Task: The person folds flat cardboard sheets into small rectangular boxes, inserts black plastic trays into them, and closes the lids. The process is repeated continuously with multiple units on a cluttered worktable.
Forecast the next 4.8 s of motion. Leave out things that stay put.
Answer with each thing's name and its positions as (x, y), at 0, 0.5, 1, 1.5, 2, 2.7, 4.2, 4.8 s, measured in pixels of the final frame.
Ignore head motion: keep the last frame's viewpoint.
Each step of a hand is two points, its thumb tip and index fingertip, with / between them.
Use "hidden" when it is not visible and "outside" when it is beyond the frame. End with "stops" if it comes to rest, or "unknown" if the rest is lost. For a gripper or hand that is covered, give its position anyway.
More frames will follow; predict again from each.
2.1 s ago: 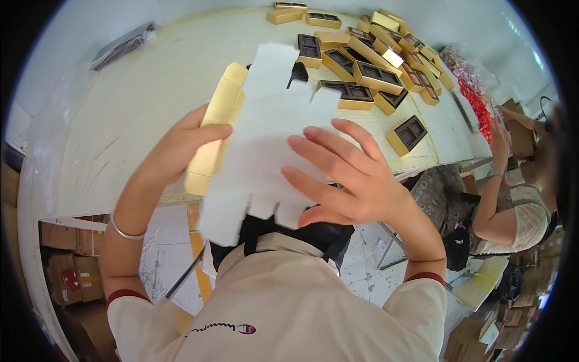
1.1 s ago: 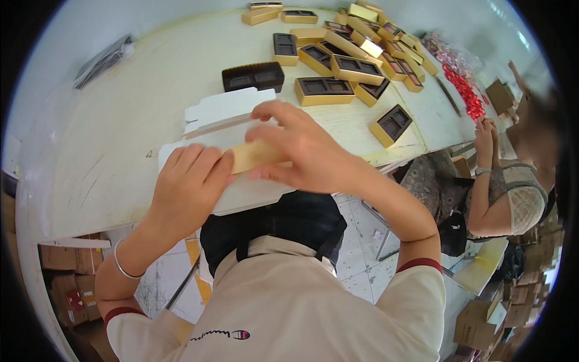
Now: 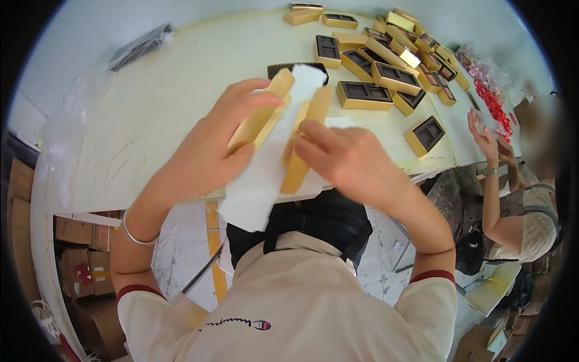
gold and white cardboard box: (276, 145) (297, 161) (299, 147) (299, 146) (298, 145) (298, 144) (288, 145) (284, 135)
left hand: (253, 147)/(274, 112) (272, 213)/(285, 177) (304, 189)/(293, 178) (297, 190)/(296, 171) (306, 178)/(302, 163) (303, 183)/(296, 166) (271, 193)/(275, 168) (290, 176)/(284, 171)
right hand: (314, 162)/(313, 151) (317, 198)/(318, 179) (317, 200)/(318, 175) (317, 231)/(307, 178) (312, 184)/(314, 162) (311, 188)/(308, 166) (327, 170)/(311, 156) (312, 182)/(305, 159)

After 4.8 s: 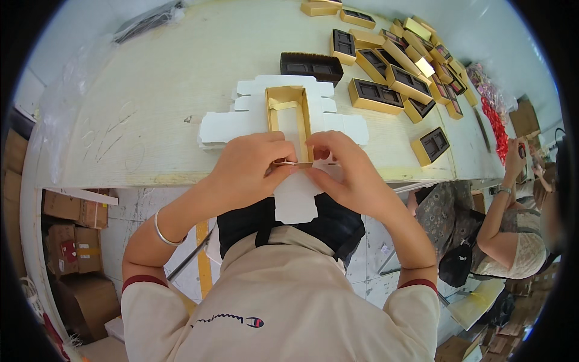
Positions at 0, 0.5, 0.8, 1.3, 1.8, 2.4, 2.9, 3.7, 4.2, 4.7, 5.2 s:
gold and white cardboard box: (289, 127) (284, 139) (281, 134) (288, 142) (289, 144) (289, 138) (282, 135) (290, 143) (303, 154) stops
black plastic tray: hidden hidden hidden hidden hidden hidden hidden (351, 115) (307, 144) stops
left hand: (291, 171)/(285, 164) (276, 171)/(280, 157) (276, 156)/(279, 142) (275, 190)/(262, 173) (288, 183)/(285, 162) (283, 175)/(289, 145) (259, 173)/(259, 121) (255, 175)/(262, 114) (263, 173)/(281, 120) (262, 173)/(290, 121) (298, 180)/(307, 115)
right hand: (313, 179)/(309, 154) (296, 175)/(307, 157) (296, 169)/(296, 162) (317, 111)/(320, 97) (300, 109)/(306, 108) (314, 119)/(317, 113) (337, 76)/(341, 68) (386, 70)/(366, 76) (331, 137)/(329, 105) (340, 183)/(328, 143) (341, 171)/(327, 145)

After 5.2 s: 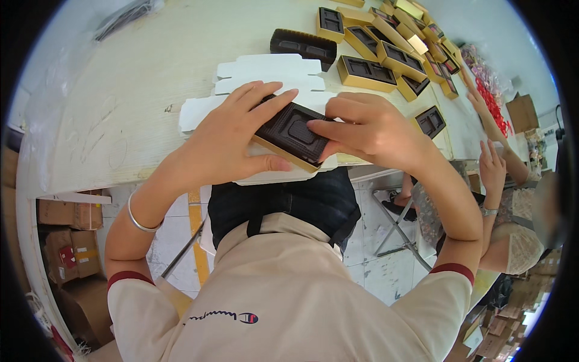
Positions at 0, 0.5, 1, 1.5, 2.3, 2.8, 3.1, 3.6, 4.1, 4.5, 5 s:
gold and white cardboard box: (288, 138) (282, 137) (287, 133) (401, 21) (388, 11) stops
gold and white cardboard box: (270, 109) (270, 109) (270, 109) (270, 109) (265, 116) (268, 112) (269, 110) (268, 101) (288, 48) (284, 84) (275, 120)
black plastic tray: (289, 129) (287, 129) (300, 121) (405, 13) hidden hidden hidden hidden hidden hidden hidden
left hand: (285, 164)/(292, 94) (272, 156)/(286, 96) (279, 190)/(281, 88) unknown
right hand: (332, 153)/(314, 126) (331, 156)/(324, 130) (328, 158)/(324, 123) (409, 22)/(414, 3) (306, 183)/(301, 148) (319, 144)/(307, 124) (303, 139)/(297, 123) (293, 118)/(287, 113) (301, 81)/(299, 78) (314, 181)/(297, 133) (298, 141)/(308, 125)

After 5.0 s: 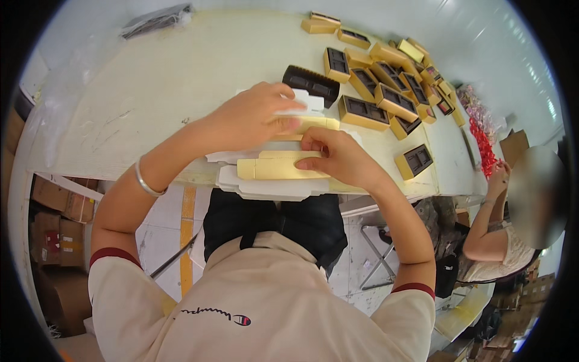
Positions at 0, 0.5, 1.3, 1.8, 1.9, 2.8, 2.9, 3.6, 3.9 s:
gold and white cardboard box: (280, 145) (282, 131) (283, 146) (284, 151) (283, 151) (277, 139) (279, 139) (283, 141) (291, 153)
left hand: (290, 129)/(300, 112) (271, 156)/(274, 147) (263, 130)/(269, 116) (254, 194)/(267, 169) (256, 191)/(265, 168) (276, 177)/(272, 172) (281, 175)/(275, 169) (276, 178)/(272, 170) (258, 173)/(258, 165)
right hand: (300, 165)/(309, 151) (306, 157)/(307, 145) (295, 172)/(289, 162) (305, 191)/(304, 176) (301, 188)/(304, 176) (296, 223)/(283, 182) (288, 211)/(286, 181) (293, 185)/(287, 171) (315, 163)/(315, 149)

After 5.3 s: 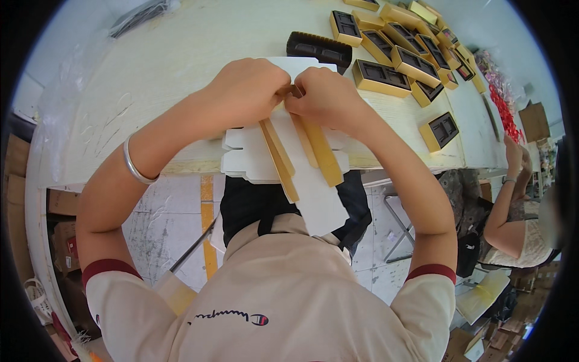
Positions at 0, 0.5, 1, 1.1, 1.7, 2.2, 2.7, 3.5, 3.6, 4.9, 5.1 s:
gold and white cardboard box: (300, 145) (308, 130) (300, 132) (309, 126) (302, 116) (288, 119) (292, 114) (298, 129) (294, 128) stops
left hand: (268, 102)/(277, 90) (263, 126)/(286, 72) (250, 120)/(285, 78) (258, 127)/(301, 81) (293, 160)/(286, 150) (290, 164)/(289, 159) (288, 143)/(289, 118) (285, 172)/(270, 153) (292, 169)/(282, 140) (268, 156)/(263, 94) (263, 159)/(256, 97)
right hand: (292, 102)/(302, 104) (286, 101)/(287, 99) (361, 157)/(332, 147) (351, 161)/(334, 148) (323, 153)/(332, 144) (341, 193)/(318, 162) (306, 150)/(311, 122) (324, 90)/(319, 81) (315, 97)/(310, 92) (340, 58)/(336, 45) (339, 60)/(343, 59)

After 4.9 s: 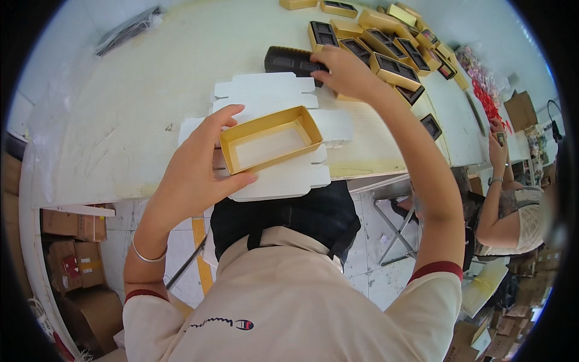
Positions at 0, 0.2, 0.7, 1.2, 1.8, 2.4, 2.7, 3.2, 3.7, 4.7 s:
gold and white cardboard box: (271, 140) (271, 141) (274, 138) (283, 150) (288, 153) (282, 154) (279, 155) (272, 154) (273, 151) hidden
black plastic tray: (295, 62) (295, 63) (318, 97) (300, 139) (312, 150) (282, 147) (279, 147) (274, 147) (275, 143) hidden
left hand: (249, 174)/(241, 114) (245, 177)/(234, 117) (247, 176)/(240, 108) (256, 175)/(264, 117) (256, 179)/(266, 117) (282, 184)/(287, 115) (278, 166)/(289, 116) (284, 181)/(288, 107) unknown
right hand: (316, 69)/(313, 56) (316, 71)/(320, 69) (346, 65)/(341, 69) (315, 100)/(315, 106) (349, 184)/(336, 130) (311, 181)/(295, 146) (311, 164)/(301, 152) (293, 199)/(298, 155) (304, 181)/(310, 144) (310, 190)/(309, 149)

